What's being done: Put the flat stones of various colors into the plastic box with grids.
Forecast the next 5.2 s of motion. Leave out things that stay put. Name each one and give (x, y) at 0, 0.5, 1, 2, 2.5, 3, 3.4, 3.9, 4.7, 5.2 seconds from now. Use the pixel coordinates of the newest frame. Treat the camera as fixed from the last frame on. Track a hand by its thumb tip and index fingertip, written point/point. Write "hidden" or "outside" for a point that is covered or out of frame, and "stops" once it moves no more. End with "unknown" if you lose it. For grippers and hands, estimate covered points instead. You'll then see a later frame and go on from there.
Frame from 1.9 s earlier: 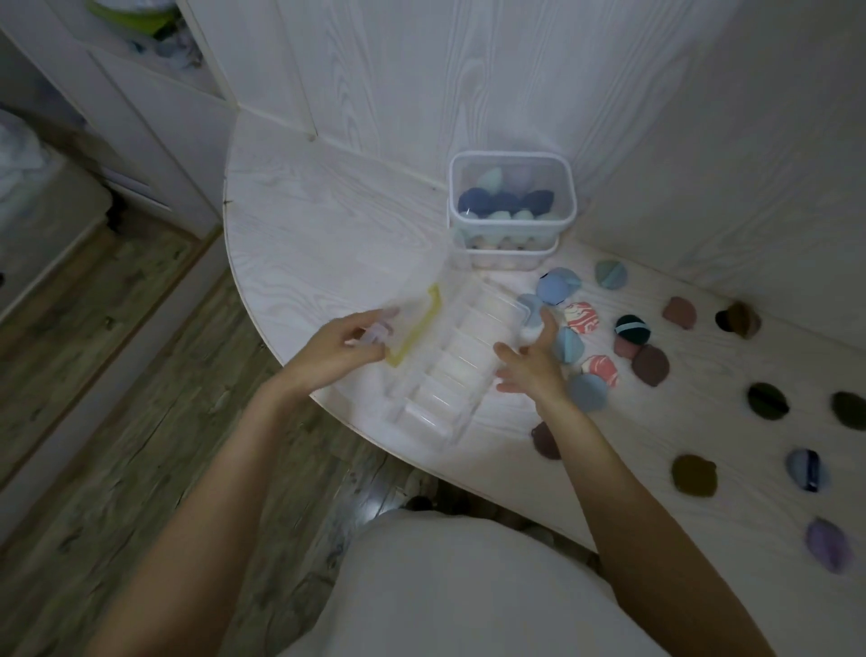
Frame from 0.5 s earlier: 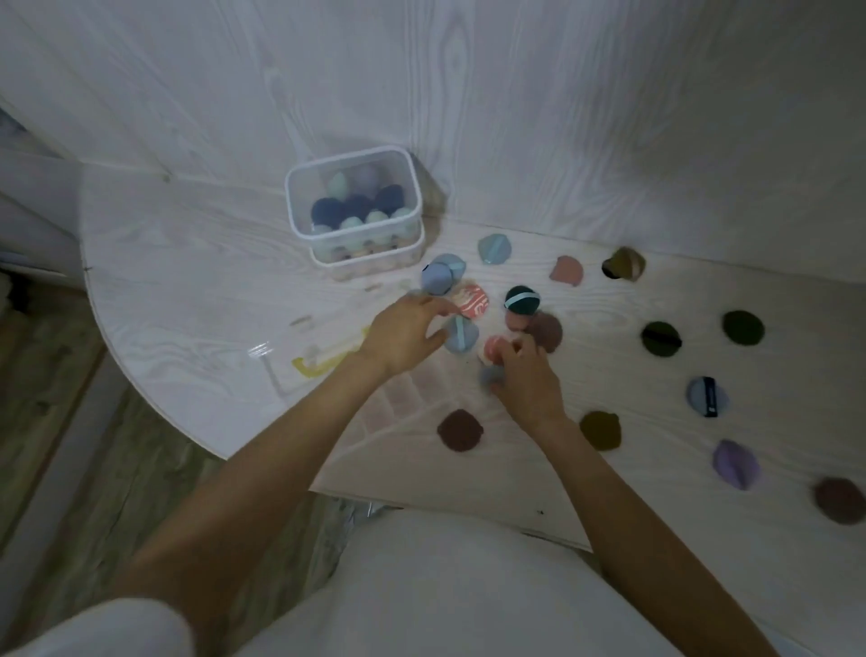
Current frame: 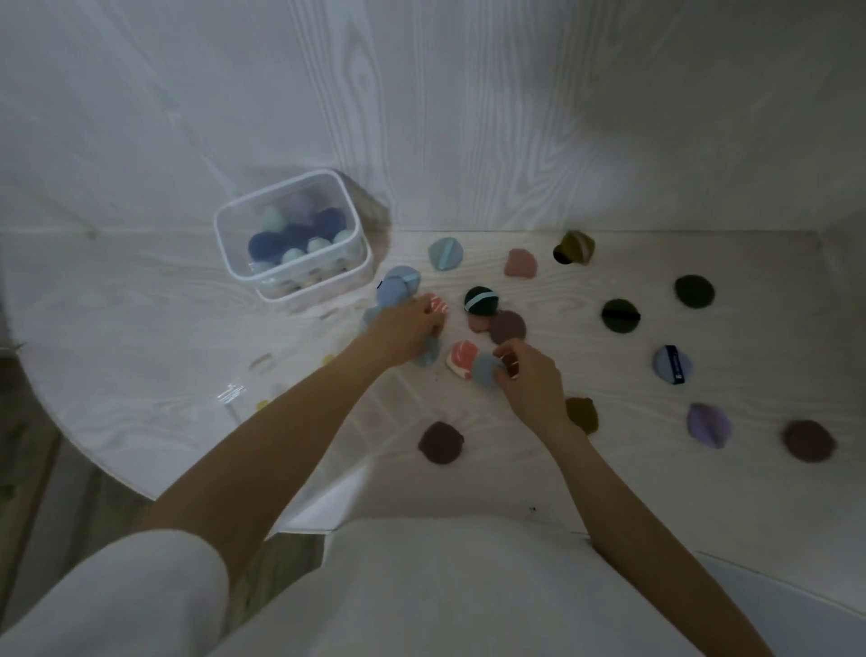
light blue flat puff: (487, 368) (366, 395) (319, 430) (328, 432) (302, 467) (300, 488) (322, 490) stops
light blue flat puff: (428, 350) (276, 424) (253, 505) (302, 497) (307, 494) (313, 497) stops
blue puff with dark strap: (392, 291) (392, 291) (392, 291) (392, 291) (392, 291) (392, 291) (392, 291) (392, 297) (313, 485) (320, 487)
left hand: (425, 339)/(432, 324) (267, 430)/(259, 425) (237, 512)/(256, 501) (284, 502)/(305, 483) (287, 504)/(295, 495) (278, 499)/(280, 492) (278, 499)/(291, 485) (276, 492)/(291, 478) (307, 495)/(311, 483) (281, 507)/(312, 482)
right hand: (495, 363)/(498, 354) (380, 393)/(383, 386) (330, 423)/(332, 416) (335, 430)/(338, 419) (299, 478)/(307, 472) (292, 489)/(298, 492) (352, 398)/(347, 394) (394, 289)/(402, 278) (323, 481)/(329, 484) (330, 487)/(339, 486)

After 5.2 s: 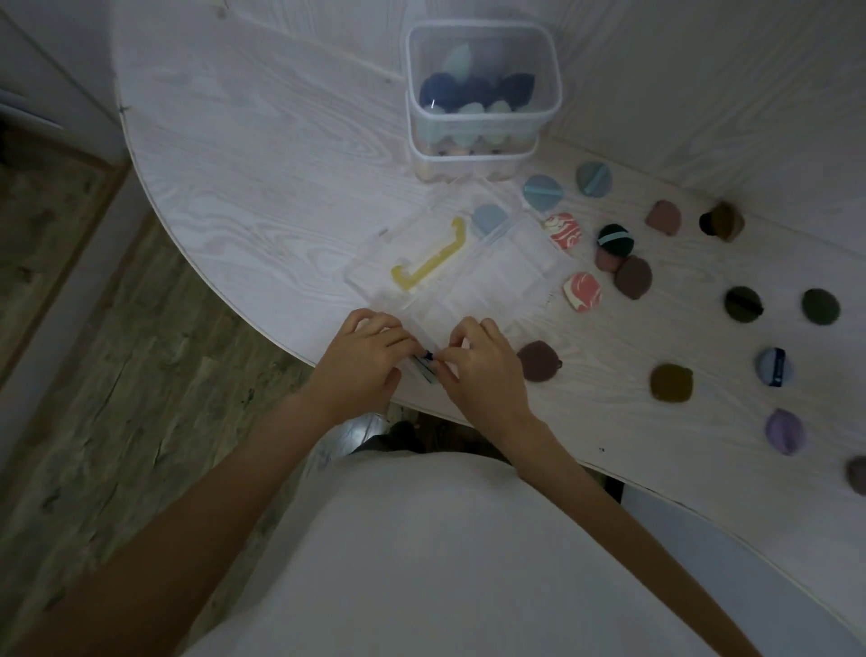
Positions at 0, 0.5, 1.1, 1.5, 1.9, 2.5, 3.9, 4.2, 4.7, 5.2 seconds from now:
light blue puff with pale strap: (541, 191) (541, 191) (519, 228) (501, 259) (437, 343) hidden hidden hidden hidden hidden
light blue puff with pale strap: (593, 179) (593, 179) (590, 179) (585, 247) (543, 296) (436, 344) hidden hidden hidden hidden
light blue puff with pale strap: (489, 221) (489, 221) (489, 221) (489, 221) (489, 221) (489, 221) (448, 321) (444, 341) hidden hidden
left hand: (392, 362)/(418, 350) (517, 207)/(533, 197) (551, 175)/(548, 172) (501, 251)/(505, 246) (431, 334)/(442, 334) (425, 340)/(426, 339) (436, 341)/(434, 337) (438, 339)/(435, 334) (439, 348)/(437, 334) (650, 385)/(666, 366)
right hand: (435, 361)/(444, 363) (602, 235)/(595, 223) (605, 180)/(598, 176) (599, 246)/(606, 239) (559, 302)/(565, 289) (438, 343)/(446, 341) (465, 327)/(473, 329) (457, 331)/(458, 337) (469, 347)/(466, 336) (739, 418)/(733, 406)

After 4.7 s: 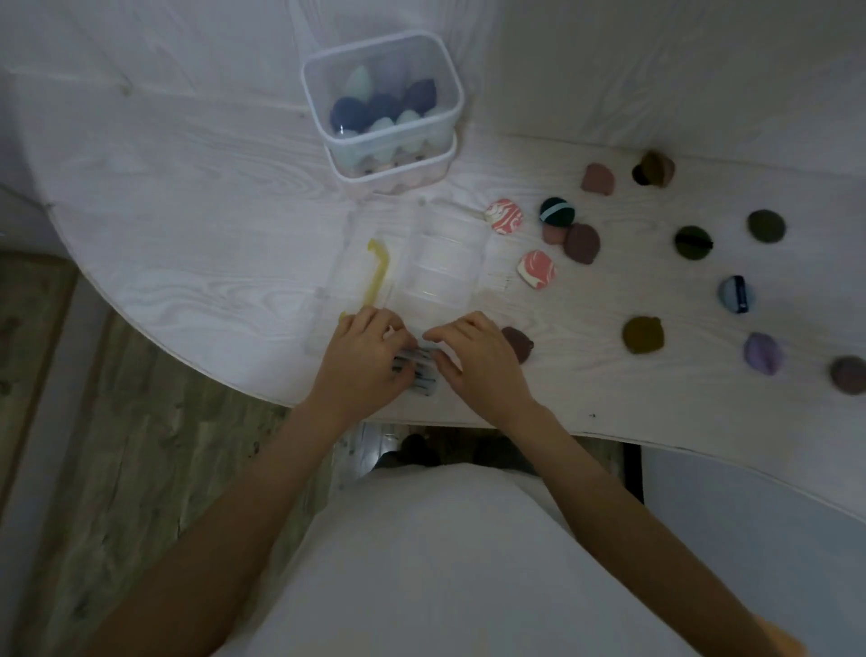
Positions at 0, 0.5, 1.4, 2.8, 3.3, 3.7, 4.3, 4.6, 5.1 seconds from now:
blue puff with black lettered strap: (736, 294) (736, 294) (564, 344) (409, 376) (409, 376) (412, 379) (420, 377) (420, 377) hidden
dark brown flat puff: (517, 344) (517, 344) (517, 344) (517, 344) (517, 344) (517, 344) (517, 344) (521, 348) (471, 303)
mauve brown flat puff: (582, 242) (582, 242) (582, 242) (582, 242) (582, 242) (582, 242) (582, 242) (582, 242) (588, 269)
left hand: (407, 359)/(404, 346) (618, 343)/(629, 321) (460, 381)/(445, 365) (414, 385)/(390, 378) (414, 387)/(399, 379) (413, 387)/(398, 376) (533, 337)/(537, 297) (513, 344)/(507, 320) (450, 304)/(460, 290)
right hand: (436, 352)/(431, 341) (711, 353)/(703, 342) (581, 348)/(589, 337) (430, 378)/(433, 370) (431, 380)/(426, 369) (435, 379)/(427, 371) (605, 335)/(594, 323) (602, 271)/(598, 243) (594, 267)/(599, 255)

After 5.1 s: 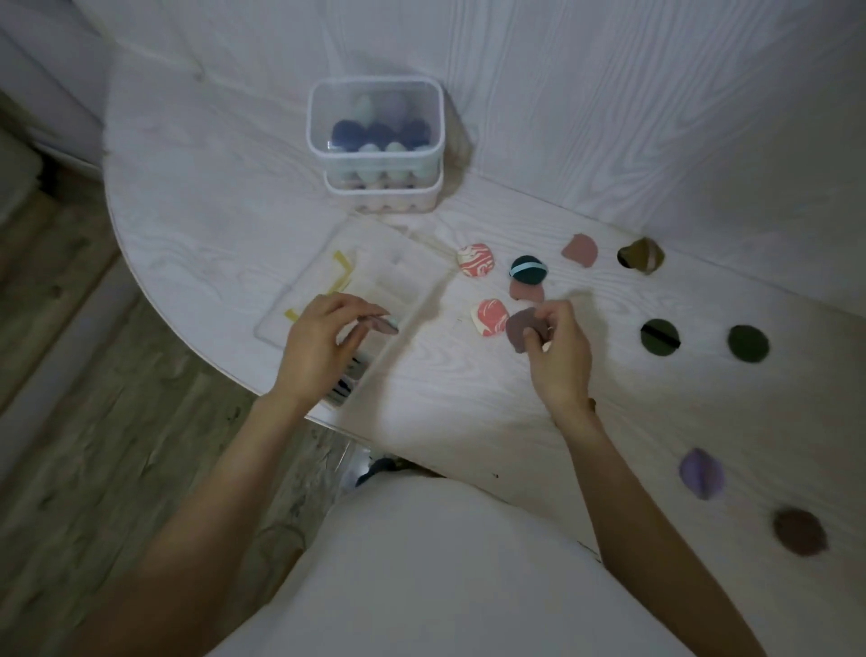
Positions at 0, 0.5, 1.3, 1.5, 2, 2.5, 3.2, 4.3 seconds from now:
clear plastic grid box with yellow handle: (356, 298) (356, 298) (368, 307) (389, 317) (412, 332) (414, 335) (412, 334) (427, 334)
dark brown flat puff: (383, 324) (352, 342) (382, 346) (413, 353) (443, 372) hidden hidden hidden
mauve brown flat puff: (526, 329) (390, 316) (392, 337) (419, 345) (445, 362) hidden hidden hidden
olive yellow flat puff: (572, 413) (572, 413) (572, 413) (572, 413) (548, 412) (436, 341) (457, 337) (463, 343)
purple flat puff: (701, 473) (701, 473) (701, 473) (701, 473) (701, 473) (701, 473) (701, 473) (558, 395)
left hand: (368, 320)/(381, 310) (344, 349)/(353, 343) (369, 337)/(378, 337) (398, 350)/(404, 350) (421, 370)/(431, 359) (419, 371)/(429, 357) (466, 380)/(471, 364) (444, 356)/(444, 338)
right hand: (530, 329)/(537, 318) (401, 319)/(404, 309) (445, 348)/(441, 341) (504, 378)/(502, 361) (551, 401)/(556, 388) (435, 345)/(433, 332) (586, 420)/(581, 402) (574, 399)/(569, 384)

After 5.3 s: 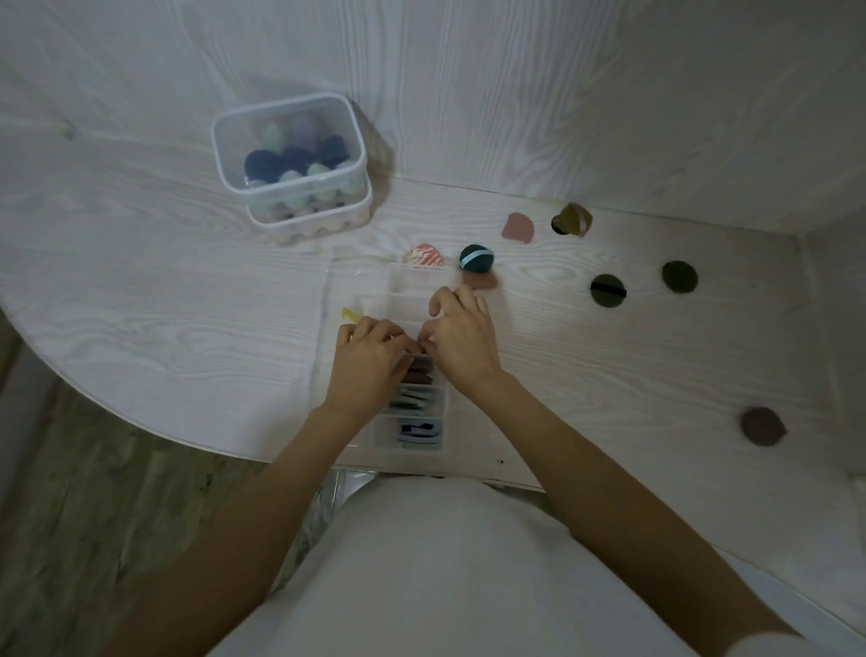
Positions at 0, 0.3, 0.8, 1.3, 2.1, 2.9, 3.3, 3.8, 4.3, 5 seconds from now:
purple flat puff: (419, 351) (429, 347) (465, 321) (464, 326) hidden (437, 342) (437, 342) (437, 342) (437, 342) hidden
olive yellow puff with strap: (575, 219) (575, 219) (573, 216) (470, 286) (441, 334) stops
red and white marbled puff: (425, 257) (425, 257) (425, 257) (425, 257) (425, 257) (427, 231) (436, 311) (441, 324) stops
red and white marbled puff: (466, 312) (466, 312) (466, 312) hidden hidden (502, 302) (485, 274) (435, 299) (441, 306) (441, 306)
dusty pink flat puff: (480, 280) (480, 280) (480, 280) (480, 280) (480, 280) (480, 280) hidden hidden hidden (525, 316)
dark green puff with pale strap: (475, 259) (475, 259) (475, 259) (475, 259) (475, 259) (475, 259) (475, 259) (475, 259) (475, 259) (513, 289)
left hand: (402, 365)/(408, 353) (409, 350)/(414, 348) (449, 324)/(451, 327) (442, 333)/(449, 325) (429, 326)/(423, 334) (426, 230)/(420, 224) (428, 311)/(430, 308) (422, 333)/(432, 323) (427, 321)/(424, 315) (424, 324)/(424, 322)
right hand: (427, 341)/(427, 341) (470, 313)/(464, 310) (556, 234)/(554, 221) (486, 285)/(481, 270) (449, 318)/(453, 325) (496, 302)/(511, 297) (493, 277)/(500, 272) (436, 293)/(447, 294) (450, 298)/(453, 295) (521, 305)/(527, 309)

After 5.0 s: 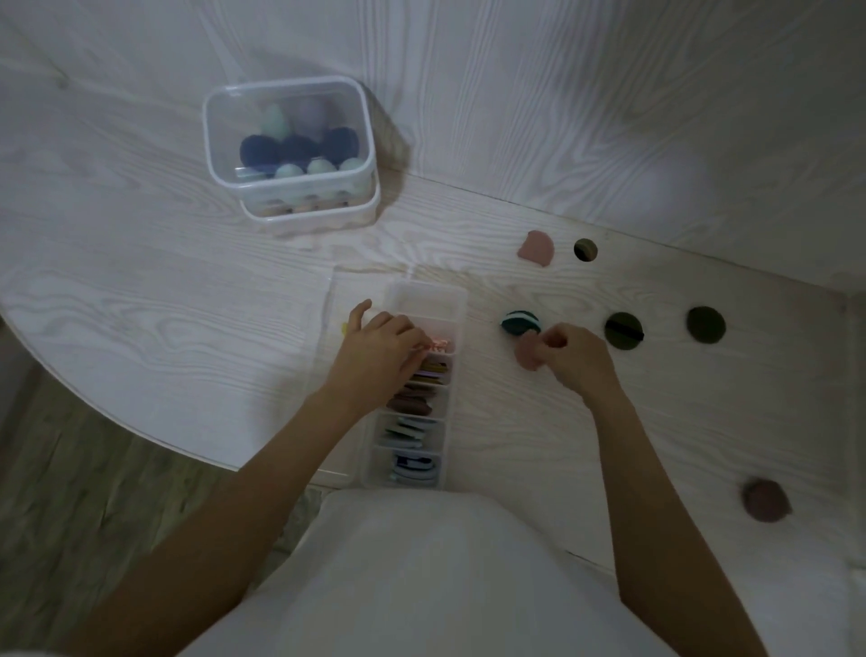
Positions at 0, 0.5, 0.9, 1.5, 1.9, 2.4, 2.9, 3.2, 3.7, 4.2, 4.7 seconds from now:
dusty pink flat puff: (529, 351) (430, 328) (438, 333) (441, 335) hidden hidden hidden hidden hidden hidden hidden
dusty pink flat puff: (536, 248) (536, 248) (536, 248) (528, 293) (444, 322) (432, 332) (430, 328) (429, 329) (441, 330) stops
dark brown flat puff: (766, 500) (766, 500) (766, 500) (766, 500) (766, 500) (766, 500) (766, 500) (766, 500) (766, 500) (778, 500) (643, 443)
left hand: (418, 349)/(418, 346) (420, 346)/(421, 347) (419, 343)/(422, 339) (420, 343)/(423, 343) (419, 344)/(419, 341) (423, 344)/(427, 344) (403, 334)/(404, 328) (408, 329)/(404, 330) (434, 317)/(428, 319) (580, 448)/(598, 419) (572, 455)/(587, 432)
right hand: (526, 340)/(533, 344) (434, 327)/(449, 335) (488, 292)/(484, 289) (512, 292)/(517, 286) (453, 321)/(458, 315) (445, 325)/(448, 334) (455, 323)/(458, 328) (449, 317)/(449, 328) (454, 335)/(449, 326) (739, 502)/(752, 473) (640, 448)/(640, 426)

